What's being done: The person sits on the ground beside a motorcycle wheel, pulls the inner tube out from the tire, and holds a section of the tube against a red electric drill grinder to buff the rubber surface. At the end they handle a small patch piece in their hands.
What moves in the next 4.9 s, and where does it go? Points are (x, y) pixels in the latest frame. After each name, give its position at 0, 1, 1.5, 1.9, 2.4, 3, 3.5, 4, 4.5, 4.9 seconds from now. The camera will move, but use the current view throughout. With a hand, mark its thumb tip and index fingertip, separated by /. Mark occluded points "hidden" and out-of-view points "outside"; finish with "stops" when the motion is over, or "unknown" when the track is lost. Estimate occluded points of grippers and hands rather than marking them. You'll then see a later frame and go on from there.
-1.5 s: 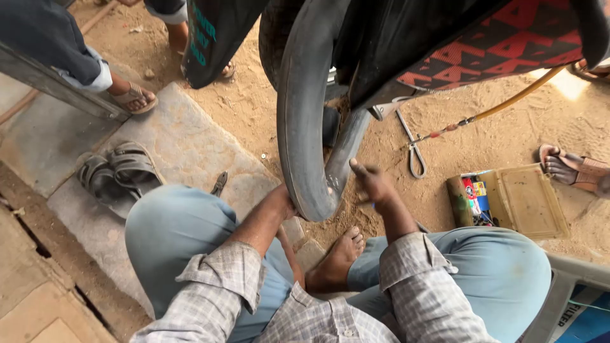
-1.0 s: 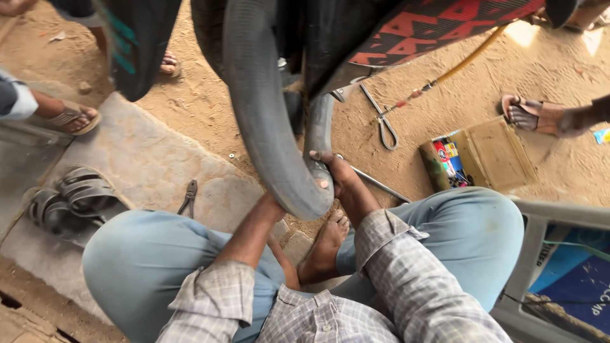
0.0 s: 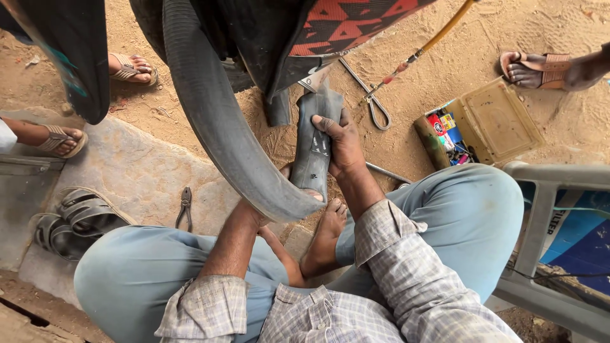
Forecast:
grey-black rubber inner tube: (248, 167) (249, 167) (220, 173) (151, 163) (189, 127) (218, 150) (234, 146) (242, 143) (249, 144) (272, 155)
left hand: (246, 181)/(255, 178) (212, 160)/(220, 156) (242, 177)/(258, 180) (152, 190)/(166, 172) (172, 132)/(195, 150) (232, 148)/(251, 154) (221, 141)/(232, 139) (216, 137)/(242, 132) (217, 138)/(242, 131) (251, 166)/(266, 157)
right hand: (317, 118)/(322, 103) (345, 111)/(347, 106) (333, 123)/(328, 116) (290, 157)/(298, 130) (293, 191)/(294, 186) (317, 189)/(298, 159) (310, 233)/(296, 194) (301, 246)/(287, 202) (306, 256)/(286, 208) (308, 242)/(293, 200)

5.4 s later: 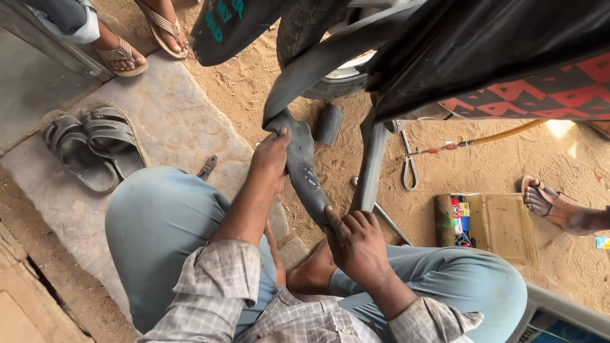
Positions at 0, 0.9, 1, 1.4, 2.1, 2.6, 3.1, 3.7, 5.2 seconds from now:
grey-black rubber inner tube: (295, 141) (335, 150) (339, 151) (350, 160) (347, 161) (349, 162) (358, 160) (331, 152) (330, 150)
left hand: (287, 128)/(292, 130) (318, 147)/(332, 143) (321, 147)/(336, 145) (350, 173)/(356, 163) (348, 184)/(350, 168) (344, 183)/(348, 172) (354, 170)/(361, 170) (319, 145)/(326, 149) (331, 167)/(333, 154)
right hand: (328, 230)/(329, 207) (338, 215)/(337, 196) (368, 179)/(360, 178) (373, 151)/(358, 153) (370, 154)/(360, 160) (377, 153)/(363, 155) (384, 150)/(368, 151) (348, 175)/(344, 170) (331, 199)/(327, 185)

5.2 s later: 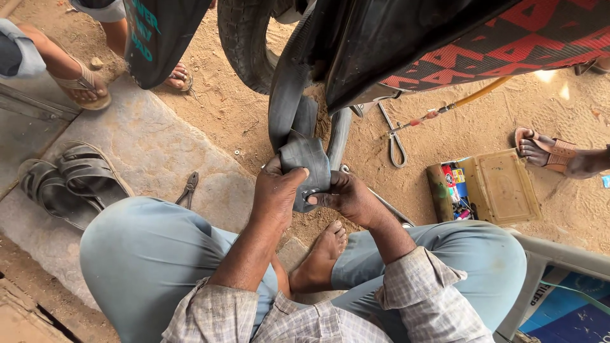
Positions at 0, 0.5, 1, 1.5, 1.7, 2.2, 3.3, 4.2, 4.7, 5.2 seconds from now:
grey-black rubber inner tube: (303, 152) (308, 153) (310, 155) (285, 151) (259, 150) (270, 151) (288, 153) (285, 138) (276, 138) (275, 137)
red electric drill grinder: hidden hidden hidden outside outside outside (401, 247) (385, 237) (371, 233) (364, 232)
left hand: (305, 170)/(306, 156) (305, 168)/(309, 156) (295, 149)/(307, 148) (274, 173)/(285, 156) (252, 144)/(256, 159) (259, 159)/(263, 155) (272, 154)/(291, 148) (271, 145)/(285, 136) (260, 148)/(271, 136) (252, 146)/(271, 136)
right hand: (313, 201)/(307, 187) (317, 197)/(311, 180) (324, 189)/(321, 178) (484, 242)/(496, 226) outside outside (424, 303)/(394, 265) (413, 279)/(377, 269) (413, 260)/(369, 271) (407, 261)/(366, 273)

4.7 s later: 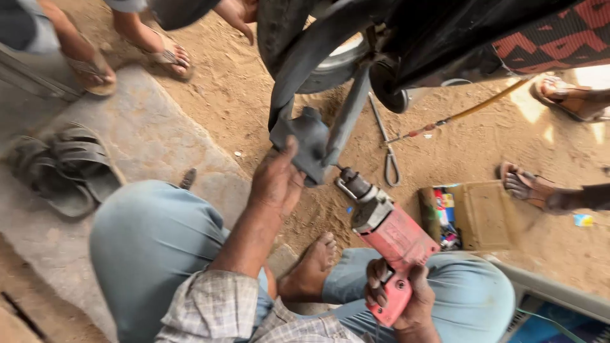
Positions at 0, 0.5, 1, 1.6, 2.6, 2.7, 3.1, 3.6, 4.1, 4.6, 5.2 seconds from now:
grey-black rubber inner tube: (305, 133) (303, 132) (311, 139) (309, 139) (310, 142) (309, 148) (288, 151) (267, 156) (268, 155) (270, 158) (260, 160)
red electric drill grinder: (393, 238) (385, 236) (383, 238) (387, 238) (378, 237) (377, 241) (387, 244) (385, 240) (373, 239) (366, 240) (366, 245)
left hand: (290, 141)/(298, 130) (281, 138)/(297, 131) (291, 145)/(308, 139) (290, 142)/(306, 136) (294, 148)/(308, 141) (291, 149)/(304, 142) (291, 166)/(292, 152) (267, 177)/(271, 164) (264, 173)/(270, 165) (270, 186)/(275, 176) (261, 182)/(262, 174)
right hand: (429, 269)/(382, 276) (423, 269)/(379, 278) (420, 266)/(378, 278) (425, 266)/(383, 279) (410, 264)/(370, 278) (406, 270)/(366, 282) (401, 273)/(365, 281) (393, 267)/(366, 251) (381, 262)/(349, 255) (378, 266)/(347, 246) (378, 266)/(358, 241)

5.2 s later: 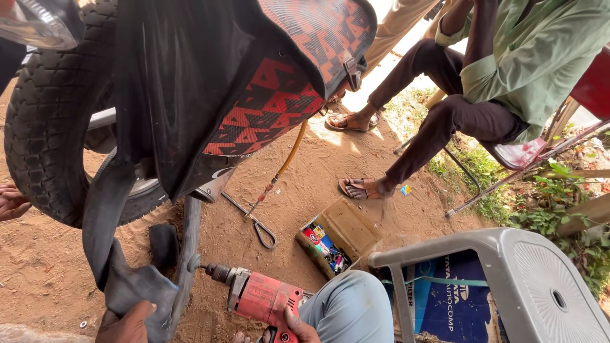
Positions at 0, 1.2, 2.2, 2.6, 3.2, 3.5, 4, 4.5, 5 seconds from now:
left hand: (149, 305)/(146, 296) (152, 296)/(144, 279) (151, 298)/(148, 290) (154, 291)/(147, 278) (144, 319)/(141, 308) (138, 304)/(144, 294) (147, 293)/(136, 276) stops
right hand: (289, 306)/(266, 295) (288, 306)/(261, 305) (289, 301)/(268, 325) (291, 302)/(265, 309) (289, 305)/(267, 331) (293, 303)/(266, 324) (290, 301)/(266, 327) (290, 300)/(257, 307) (287, 302)/(267, 332)

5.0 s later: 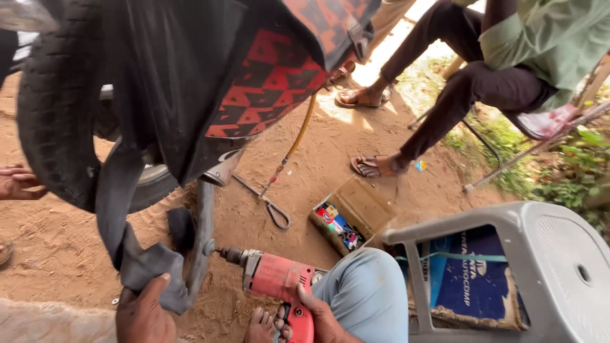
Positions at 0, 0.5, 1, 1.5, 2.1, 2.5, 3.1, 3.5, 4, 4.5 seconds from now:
grey-black rubber inner tube: (150, 263) (151, 257) (148, 258) (149, 259) (151, 261) (151, 261) (157, 259) (149, 259) (127, 256) (119, 258)
left hand: (163, 277)/(155, 262) (166, 287)/(168, 272) (164, 271)/(155, 259) (166, 272)/(157, 263) (167, 277)/(155, 262) (166, 276)/(155, 261) (171, 274)/(163, 262) (162, 274)/(155, 265) (110, 272)/(115, 250) (72, 282)/(90, 251)
right hand: (302, 287)/(283, 316) (303, 285)/(278, 299) (303, 288)/(276, 305) (304, 288)/(274, 304) (303, 288)/(275, 299) (304, 289)/(278, 302) (307, 285)/(284, 306) (303, 287)/(279, 302) (303, 289)/(280, 298) (293, 298)/(287, 319)

